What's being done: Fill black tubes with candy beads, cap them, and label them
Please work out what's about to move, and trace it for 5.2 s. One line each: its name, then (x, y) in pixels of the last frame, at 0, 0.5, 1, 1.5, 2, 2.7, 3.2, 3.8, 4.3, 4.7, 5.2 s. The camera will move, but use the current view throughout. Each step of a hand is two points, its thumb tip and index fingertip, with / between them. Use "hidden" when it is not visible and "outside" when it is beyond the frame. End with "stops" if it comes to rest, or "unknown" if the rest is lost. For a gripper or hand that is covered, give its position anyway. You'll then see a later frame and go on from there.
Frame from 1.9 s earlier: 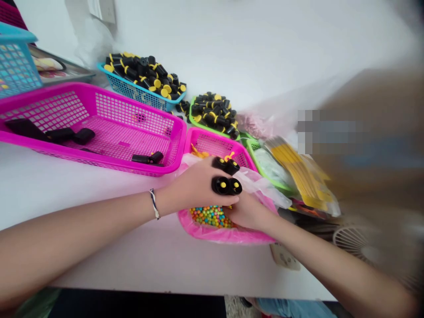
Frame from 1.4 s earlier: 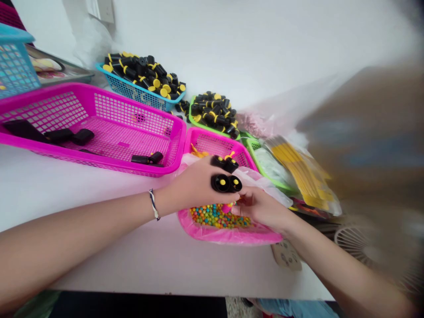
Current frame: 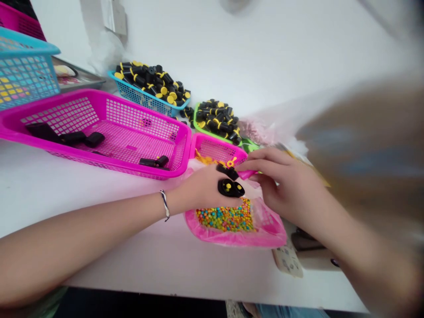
small pink scoop: (246, 173) (224, 215) (258, 194) (244, 176) (255, 193) (274, 222) stops
black tube: (238, 190) (237, 185) (238, 189) (237, 190) (238, 209) (277, 166) (277, 168) (288, 179) (289, 180) (307, 174) (327, 177)
black tube: (226, 187) (225, 184) (226, 187) (226, 187) (227, 205) (254, 158) (249, 155) (256, 154) (260, 155) (267, 155) (277, 161)
black tube: (222, 169) (221, 166) (222, 168) (222, 168) (230, 183) (257, 129) (259, 116) (274, 121) (278, 118) (282, 114) (291, 119)
black tube: (231, 174) (231, 169) (233, 172) (231, 173) (239, 189) (281, 136) (285, 126) (303, 132) (307, 132) (311, 124) (324, 125)
yellow cap with tab: hidden hidden hidden hidden hidden (298, 163) (298, 160) (321, 174) (304, 173) (323, 156) (338, 159)
left hand: (243, 202)/(232, 197) (238, 194)/(231, 196) (243, 200)/(232, 197) (242, 201)/(231, 198) (240, 222)/(230, 214) (292, 186)/(272, 178) (280, 187)/(267, 182) (305, 212)/(278, 195) (306, 210)/(284, 196) (325, 211)/(300, 190) (341, 213)/(302, 201)
right hand: (264, 174)/(241, 174) (230, 216)/(219, 217) (260, 195)/(250, 193) (255, 175)/(239, 176) unknown

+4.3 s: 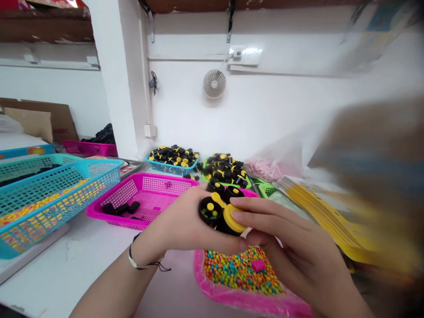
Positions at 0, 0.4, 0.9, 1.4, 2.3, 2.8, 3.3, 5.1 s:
black tube: (230, 223) (240, 218) (248, 219) (244, 216) (245, 216) (250, 224) (265, 232) hidden
black tube: (210, 210) (214, 209) (218, 213) (213, 210) (216, 213) (223, 220) (235, 231) outside
black tube: (215, 188) (217, 186) (220, 189) (215, 181) (215, 182) (223, 190) (234, 199) (277, 280)
black tube: (233, 193) (234, 188) (237, 189) (234, 183) (234, 182) (242, 192) (254, 203) (305, 307)
yellow cap with tab: (234, 218) (242, 206) (248, 207) (248, 203) (249, 202) (250, 212) (269, 220) hidden
left hand: (245, 245)/(225, 235) (253, 243)/(239, 230) (260, 243)/(235, 238) (258, 240)/(239, 229) (257, 237)/(243, 221) (260, 245)/(251, 234) (278, 263)/(262, 240) outside
right hand: (256, 230)/(234, 219) (246, 228)/(236, 201) (245, 229)/(239, 202) (252, 232)/(245, 194) (249, 234)/(244, 199) (260, 238)/(240, 207) (268, 234)/(263, 206) unknown

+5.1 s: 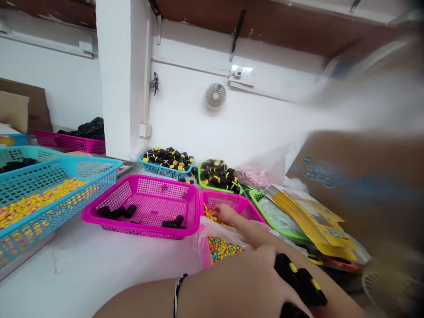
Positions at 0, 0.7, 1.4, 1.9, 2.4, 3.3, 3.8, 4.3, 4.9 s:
black tube: (291, 311) (251, 238) (243, 231) (240, 228) (259, 241) (253, 235) (299, 214) (203, 180) hidden
black tube: (288, 270) (245, 209) (235, 204) (236, 203) (250, 210) (243, 209) (240, 208) (253, 227) (250, 217)
black tube: (310, 288) (261, 208) (248, 205) (246, 201) (264, 210) (258, 211) (256, 211) (275, 236) (267, 222)
yellow cap with tab: hidden (259, 228) (251, 228) (246, 225) (262, 234) (253, 226) (304, 201) hidden hidden
left hand: outside (299, 271)/(285, 249) (265, 247)/(260, 240) (266, 247)/(262, 227) (277, 259)/(292, 248) (299, 264)/(295, 242) (280, 267)/(270, 236) (306, 301)/(294, 272) (293, 282)/(289, 257)

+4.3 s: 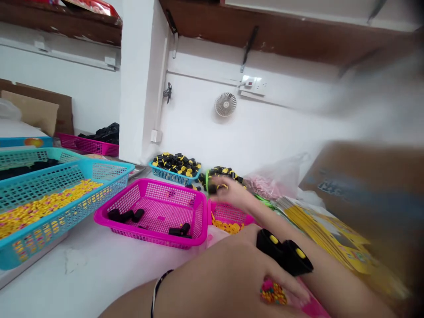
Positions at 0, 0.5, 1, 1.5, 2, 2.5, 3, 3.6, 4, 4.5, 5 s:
small pink scoop: (268, 285) (268, 285) (268, 285) (268, 285) (268, 286) (268, 287) (264, 289) (260, 291) (271, 275) (270, 267) (267, 273)
black tube: (270, 245) (264, 232) (255, 235) (248, 237) (258, 286) (242, 256) (237, 254) (240, 253) (244, 262) (249, 273) (244, 256)
black tube: (296, 258) (285, 241) (277, 255) (289, 261) (280, 303) (256, 260) (247, 250) (251, 251) (255, 262) (259, 276) (256, 255)
left hand: outside/(320, 303) (318, 316)/(311, 284) (296, 284)/(273, 235) (258, 246)/(253, 232) outside/(282, 278) (264, 276)/(266, 261) (253, 259)/(254, 247) (261, 264)/(255, 247) unknown
right hand: (210, 172)/(210, 167) (273, 234)/(251, 225) (270, 233)/(264, 239) (276, 264)/(283, 252) (268, 314)/(260, 284) (267, 267)/(269, 270) (255, 287)/(255, 290) (259, 295)/(253, 282) (275, 282)/(264, 268) (269, 270)/(256, 261) unknown

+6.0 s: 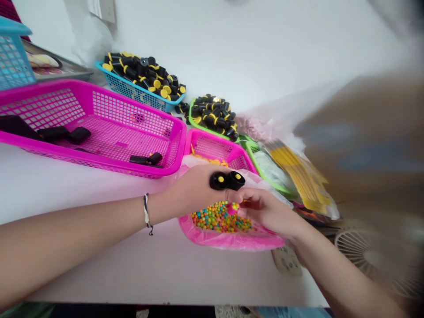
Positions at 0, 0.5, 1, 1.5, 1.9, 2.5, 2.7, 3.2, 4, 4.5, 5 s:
small pink scoop: (233, 208) (246, 185) (238, 181) (245, 202) (245, 202) (245, 202) (245, 202) (245, 202) hidden hidden hidden
black tube: (219, 181) (226, 192) (225, 192) (228, 208) (225, 212) (263, 160) (276, 156) (267, 163) (262, 158) (276, 173) (264, 163)
black tube: (236, 180) (240, 198) (238, 198) (245, 219) (246, 224) hidden hidden hidden hidden hidden hidden
left hand: (249, 198)/(236, 191) (252, 219)/(234, 204) (254, 218)/(226, 205) (250, 242)/(232, 220) (246, 248)/(231, 224) (342, 213)/(300, 186) (350, 209)/(324, 186) (353, 195)/(310, 180) (340, 174)/(298, 177) (363, 196)/(302, 194) (350, 184)/(299, 181)
right hand: (233, 211)/(232, 206) (251, 187)/(239, 182) (259, 179)/(229, 181) (240, 161)/(228, 161) (212, 161)/(213, 159) (291, 169)/(268, 166) (337, 151)/(346, 136) (324, 168)/(373, 163) (293, 177)/(375, 134) (299, 183)/(342, 146) (298, 171)/(336, 135)

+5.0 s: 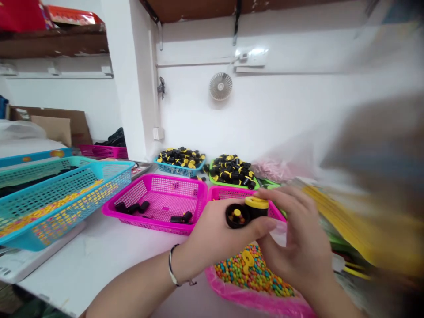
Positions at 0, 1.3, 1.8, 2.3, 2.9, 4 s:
black tube: (237, 216) (213, 197) (214, 196) (220, 203) (243, 215) hidden
black tube: (256, 211) hidden hidden hidden (190, 196) (190, 196)
yellow cap with tab: (256, 202) hidden hidden hidden (188, 200) (188, 200)
yellow cap with tab: (248, 259) (248, 259) hidden hidden (250, 206) (249, 219)
left hand: (279, 224)/(266, 225) (240, 206)/(231, 207) (239, 206)/(230, 208) (249, 213)/(239, 212) (265, 223)/(255, 211) unknown
right hand: (262, 218)/(259, 197) (239, 247)/(236, 242) (238, 255)/(241, 254) (239, 248)/(242, 247) (268, 214)/(265, 214) (255, 238)/(253, 212)

